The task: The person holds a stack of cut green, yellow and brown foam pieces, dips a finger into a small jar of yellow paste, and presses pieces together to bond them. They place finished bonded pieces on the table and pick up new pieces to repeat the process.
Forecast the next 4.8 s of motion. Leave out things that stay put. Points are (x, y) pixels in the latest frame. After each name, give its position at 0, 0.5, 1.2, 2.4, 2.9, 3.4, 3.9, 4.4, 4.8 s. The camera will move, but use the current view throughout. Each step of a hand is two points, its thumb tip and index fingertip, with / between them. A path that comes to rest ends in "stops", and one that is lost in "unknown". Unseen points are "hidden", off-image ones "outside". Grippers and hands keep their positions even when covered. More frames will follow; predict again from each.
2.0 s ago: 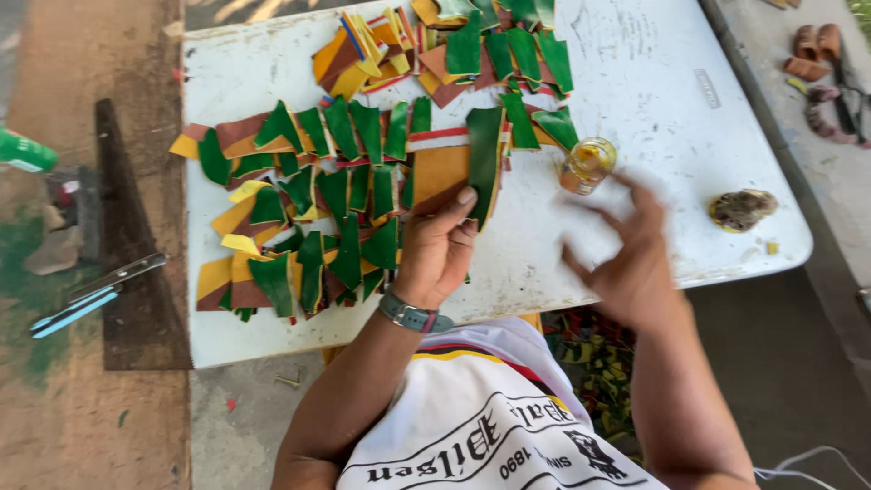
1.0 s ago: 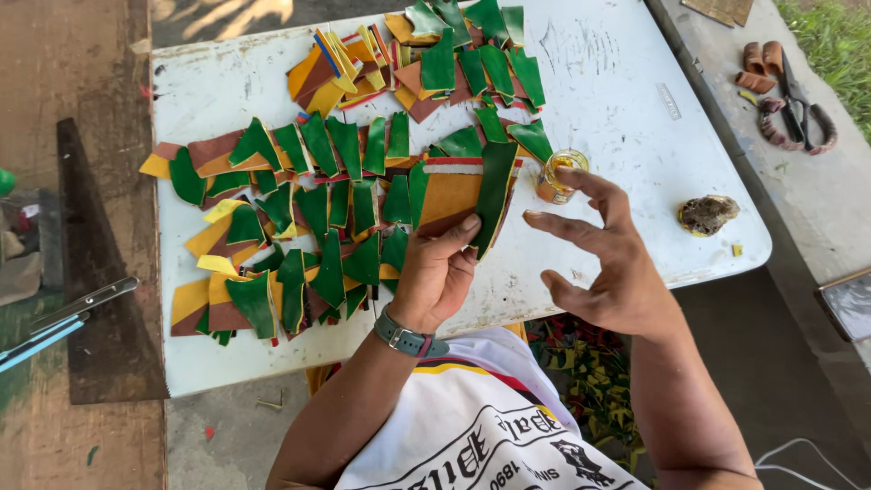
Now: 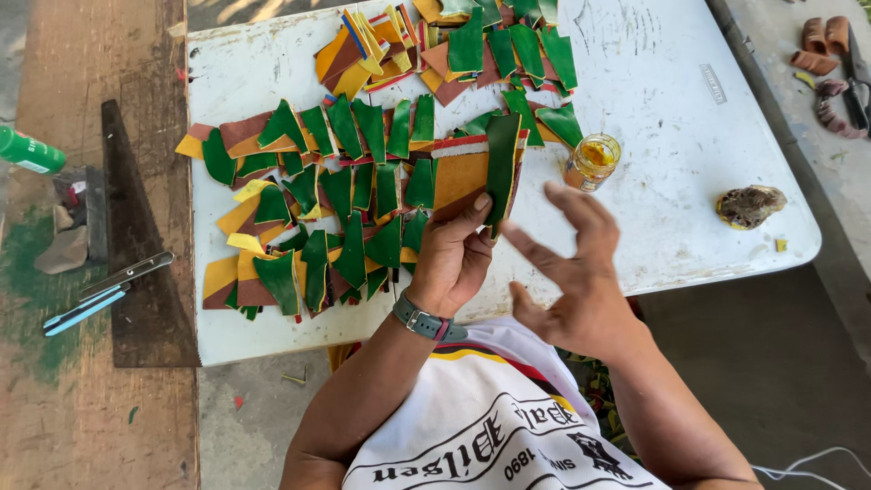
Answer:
green and yellow foam piece with red-white stripe: (479, 178) (479, 178) (346, 139) (221, 145) stops
green, brown and yellow foam piece with blue stripe: (346, 56) (346, 56) (346, 56) (346, 56) (346, 56) (357, 41) (296, 5) (442, 156) (424, 160)
left hand: (481, 200)/(483, 185) (476, 204)/(480, 187) (350, 164)/(349, 153) (209, 142)/(139, 151) (349, 63)/(324, 40) (380, 62)/(352, 32) outside (404, 135)/(404, 161) (387, 136)/(394, 112)
right hand: (514, 296)/(506, 241) (523, 274)/(500, 232) (577, 222)/(603, 146) (521, 245)/(533, 204) (520, 253)/(532, 216) (521, 258)/(531, 218) (517, 244)/(535, 199) (505, 153)/(574, 76) (491, 164)/(543, 86)

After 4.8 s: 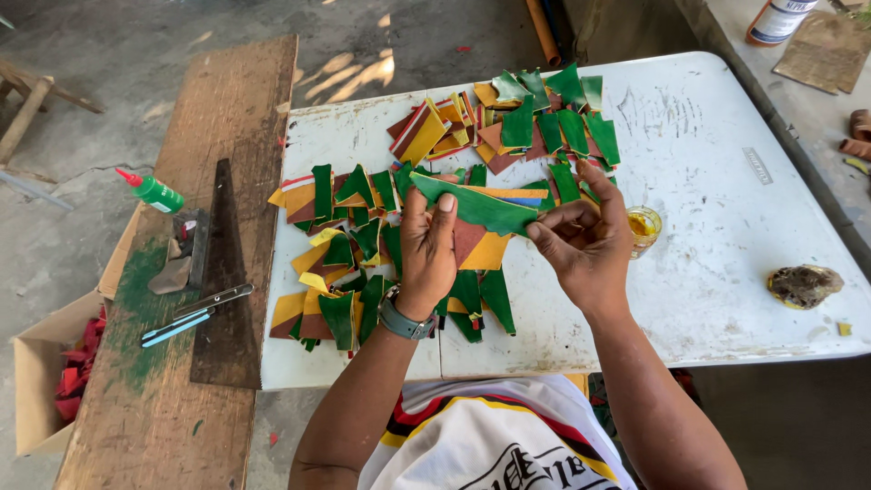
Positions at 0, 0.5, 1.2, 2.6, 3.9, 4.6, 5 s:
green, brown and yellow foam piece with blue stripe: (478, 220) (492, 228) (505, 251) (595, 329) (539, 276) (540, 288) (532, 278)
left hand: (449, 200)/(456, 181) (467, 211)/(467, 190) (491, 228)/(479, 213) (575, 323)/(579, 322) (525, 284)/(538, 288) (521, 295)/(533, 305) (514, 288)/(531, 295)
right hand: (535, 227)/(584, 166) (548, 227)/(602, 168) (560, 262)/(596, 187) (634, 271)/(630, 239) (618, 317)/(616, 257) (612, 272)/(612, 208) (580, 317)/(591, 263)

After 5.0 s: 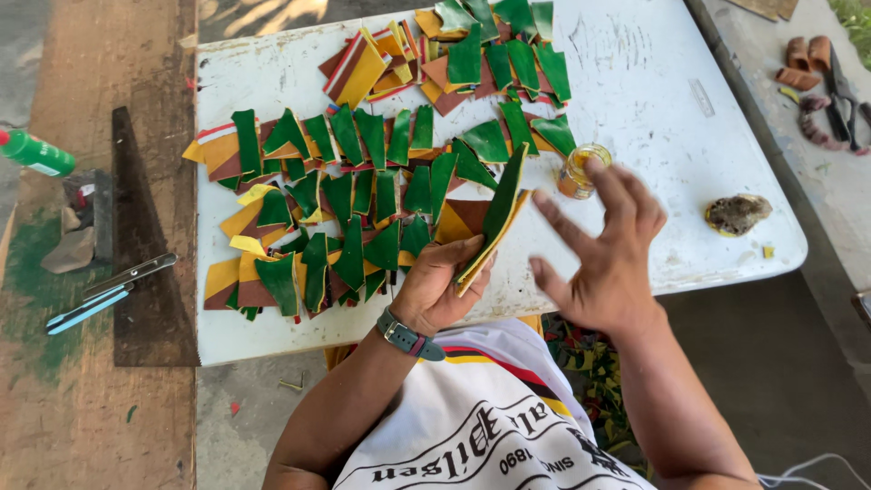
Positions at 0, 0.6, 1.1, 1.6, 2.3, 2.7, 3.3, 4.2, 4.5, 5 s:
green, brown and yellow foam piece with blue stripe: (485, 225) (474, 218) (499, 208) (494, 211) (499, 226) (495, 221) (493, 219) (482, 214) (490, 208) (502, 209)
left hand: (466, 237)/(484, 243) (462, 233)/(480, 223) (483, 220)/(495, 226) (479, 223)/(494, 228) (476, 235)/(492, 242) (476, 230)/(489, 237) (478, 227)/(489, 223) (469, 225)/(485, 213) (478, 218)/(490, 217) (488, 222)/(494, 226)
right hand: (534, 261)/(544, 204) (597, 210)/(579, 178) (597, 276)/(598, 200) (549, 280)/(532, 226) (566, 229)/(563, 163) (550, 265)/(532, 210) (534, 256)/(535, 198) (597, 212)/(585, 180) (627, 222)/(619, 174) (568, 262)/(567, 182)

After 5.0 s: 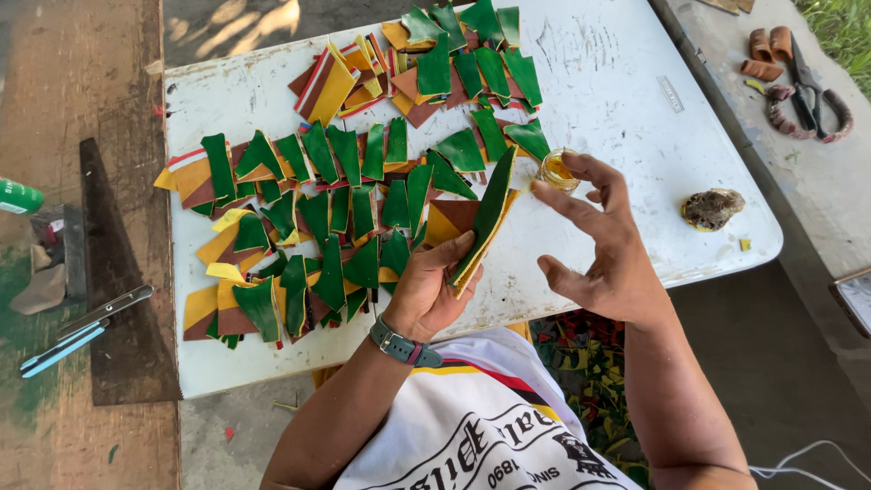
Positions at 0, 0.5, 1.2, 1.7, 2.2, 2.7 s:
left hand: (461, 235)/(468, 239) (458, 229)/(466, 219) (459, 237)/(466, 219) (462, 245)/(471, 248) (460, 249)/(473, 253) (457, 226)/(462, 207)
right hand: (542, 272)/(534, 193) (516, 305)/(497, 254) (508, 281)/(502, 210) (541, 239)/(529, 173) (545, 236)/(541, 166) (505, 309)/(488, 243)

